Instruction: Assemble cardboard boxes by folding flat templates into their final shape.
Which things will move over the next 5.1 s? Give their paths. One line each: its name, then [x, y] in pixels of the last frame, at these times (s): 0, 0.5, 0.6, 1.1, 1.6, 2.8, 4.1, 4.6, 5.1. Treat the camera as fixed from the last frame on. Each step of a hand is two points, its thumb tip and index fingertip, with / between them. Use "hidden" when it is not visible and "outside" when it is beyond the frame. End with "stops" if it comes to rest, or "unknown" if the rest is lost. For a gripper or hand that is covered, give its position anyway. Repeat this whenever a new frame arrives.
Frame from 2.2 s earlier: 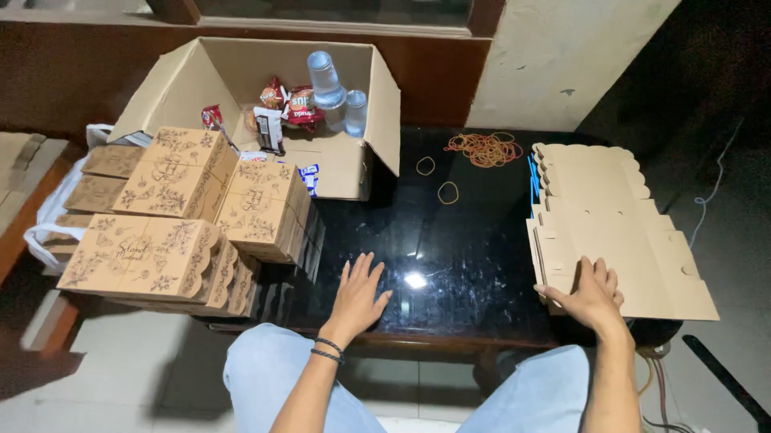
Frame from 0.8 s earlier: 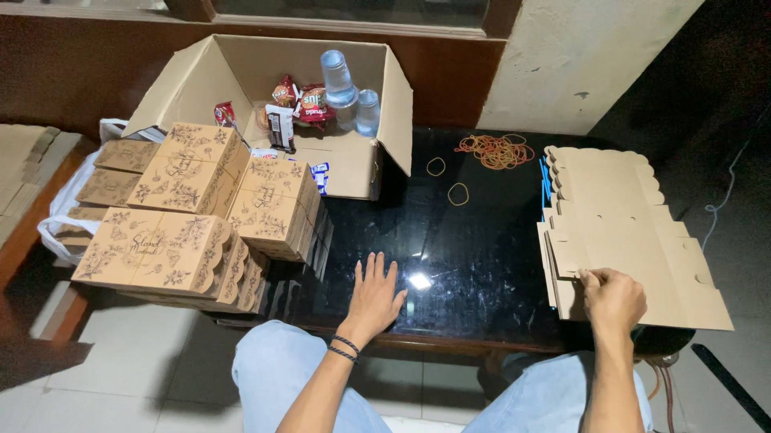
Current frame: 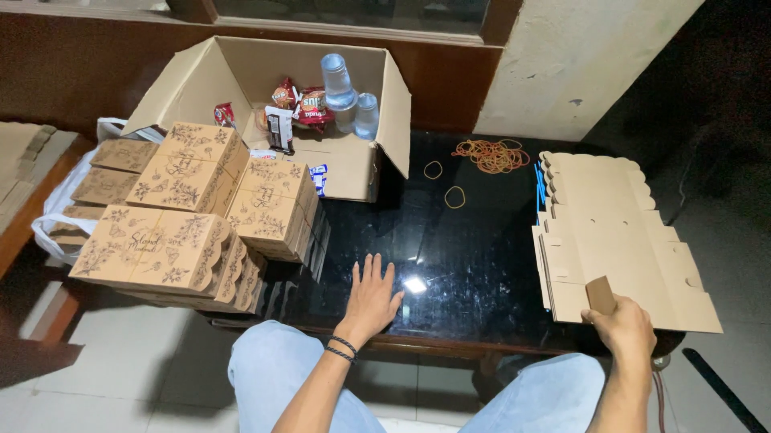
brown cardboard box template: [619, 238] [632, 238] [626, 239] [620, 238] [613, 230] [622, 232] [617, 233] [625, 236] [607, 221]
left hand: [402, 292]/[392, 264] [403, 291]/[393, 264] [404, 290]/[394, 263] [405, 290]/[394, 263] [403, 288]/[392, 262] [405, 289]/[394, 263] [538, 285]/[542, 255] [537, 286]/[547, 265] [498, 274]/[495, 252]
right hand: [584, 313]/[605, 307] [648, 288]/[646, 267] [646, 271]/[648, 275] [672, 301]/[676, 313] [649, 271]/[634, 282] [648, 254]/[622, 233] [614, 261]/[607, 251] [636, 267]/[628, 242] [569, 248]/[574, 248]

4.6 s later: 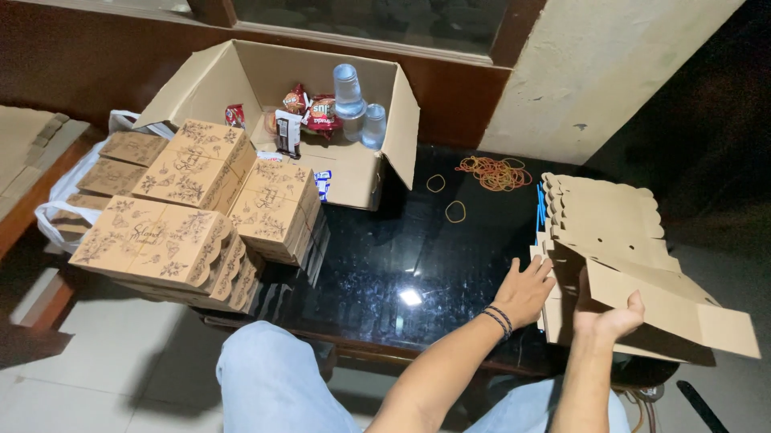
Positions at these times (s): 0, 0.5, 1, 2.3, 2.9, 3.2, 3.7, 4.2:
brown cardboard box template: [626, 259] [609, 242] [484, 262] [430, 256] [428, 252] [434, 250] stops
left hand: [537, 303]/[548, 282] [499, 288]/[497, 266] [406, 297]/[408, 288] [378, 305]/[377, 275] [404, 369]/[394, 294] [399, 331]/[400, 290] [402, 290]/[400, 289] [400, 297]/[399, 284]
right hand: [636, 289]/[629, 265] [571, 267]/[576, 267] [417, 319]/[411, 315] [479, 323]/[480, 317] [464, 352]/[454, 307] [463, 311]/[458, 302] [466, 296]/[467, 293] [465, 303]/[466, 292]

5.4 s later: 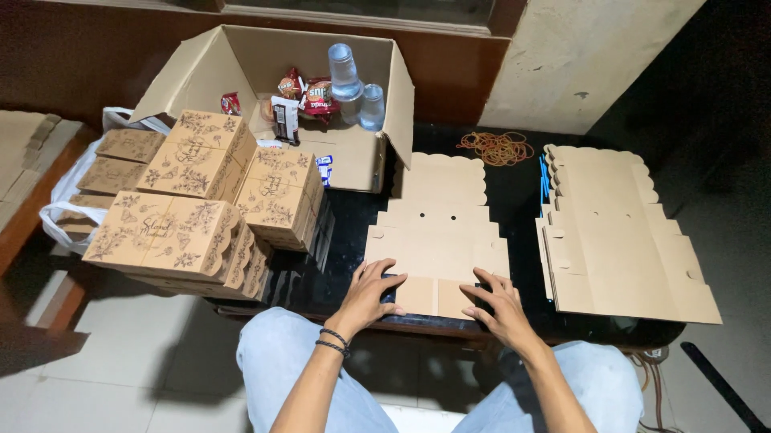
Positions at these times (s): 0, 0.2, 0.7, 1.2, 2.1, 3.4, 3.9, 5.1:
left hand: [404, 313]/[405, 279] [403, 321]/[405, 282] [409, 298]/[395, 267] [405, 299]/[356, 251] [403, 295]/[373, 256] [404, 298]/[403, 226] [404, 294]/[403, 233] [407, 287]/[400, 274]
right hand: [465, 312]/[458, 290] [462, 314]/[460, 298] [463, 299]/[457, 289] [465, 300]/[514, 262] [466, 301]/[499, 270] [453, 303]/[472, 239] [452, 299]/[467, 245] [459, 290]/[466, 269]

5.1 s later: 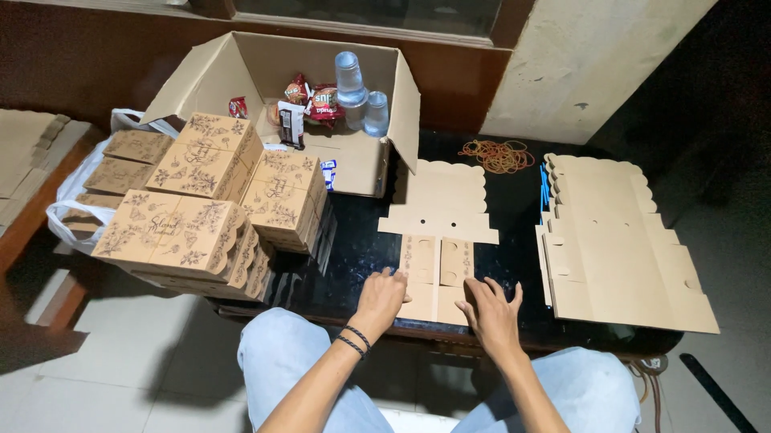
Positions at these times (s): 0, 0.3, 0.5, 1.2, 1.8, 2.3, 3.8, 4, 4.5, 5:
brown cardboard box template: [438, 243] [439, 243] [438, 249] [437, 259] [436, 262] [437, 263] [437, 266] [437, 268] [437, 268] [440, 262]
left hand: [406, 298]/[400, 285] [411, 293]/[403, 281] [407, 285]/[401, 290] [405, 274]/[372, 250] [405, 283]/[385, 256] [410, 285]/[389, 246] [414, 294]/[403, 242] [415, 298]/[407, 238] [414, 300]/[407, 232] [418, 291]/[412, 234]
right hand: [459, 303]/[467, 281] [455, 300]/[466, 284] [454, 301]/[461, 294] [462, 301]/[481, 279] [467, 291]/[499, 260] [466, 291]/[510, 252] [458, 296]/[482, 251] [458, 297]/[481, 245] [456, 296]/[477, 242] [459, 289]/[476, 241]

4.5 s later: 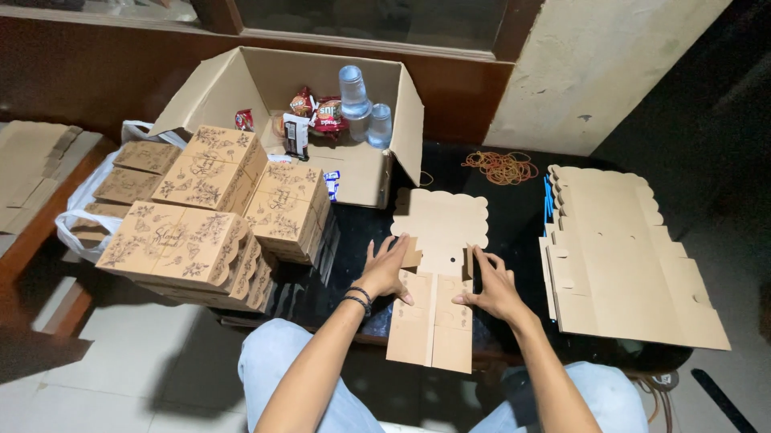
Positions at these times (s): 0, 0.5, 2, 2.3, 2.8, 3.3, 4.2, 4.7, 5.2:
brown cardboard box template: [436, 275] [439, 270] [444, 262] [446, 283] [444, 287] stops
left hand: [413, 308]/[407, 239] [417, 298]/[412, 242] [421, 288]/[415, 263] [416, 283]/[413, 284] [417, 274]/[395, 247] [417, 275]/[394, 241] [420, 277]/[418, 226] [412, 279]/[419, 212] [409, 250]/[421, 209]
right hand: [455, 304]/[477, 250] [458, 296]/[475, 249] [465, 286]/[475, 266] [471, 289]/[474, 280] [474, 283]/[497, 262] [469, 284]/[498, 259] [467, 283]/[478, 233] [466, 289]/[481, 220] [464, 289]/[481, 219]

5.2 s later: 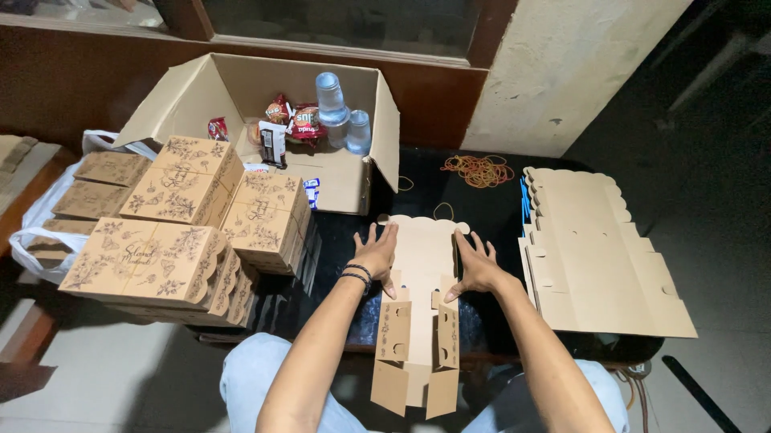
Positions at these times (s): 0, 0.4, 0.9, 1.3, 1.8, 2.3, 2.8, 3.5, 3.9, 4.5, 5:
brown cardboard box template: [420, 306] [421, 303] [420, 299] [420, 297] [418, 294] [418, 292] [420, 272] stops
left hand: [387, 267]/[398, 225] [396, 297]/[395, 230] [397, 292]/[391, 236] [393, 287]/[390, 245] [394, 282]/[390, 249] [395, 278]/[389, 249] [396, 253]/[392, 231] [401, 382]/[381, 313] [402, 378]/[394, 325] [379, 365]/[404, 320] [377, 345]/[391, 316]
right hand: [443, 305]/[457, 232] [442, 302]/[454, 234] [444, 295]/[455, 241] [444, 290]/[453, 250] [445, 287]/[452, 260] [445, 284]/[452, 266] [450, 254]/[452, 244] [446, 365]/[451, 333] [439, 370]/[439, 341] [441, 374]/[434, 325] [453, 367]/[444, 322]

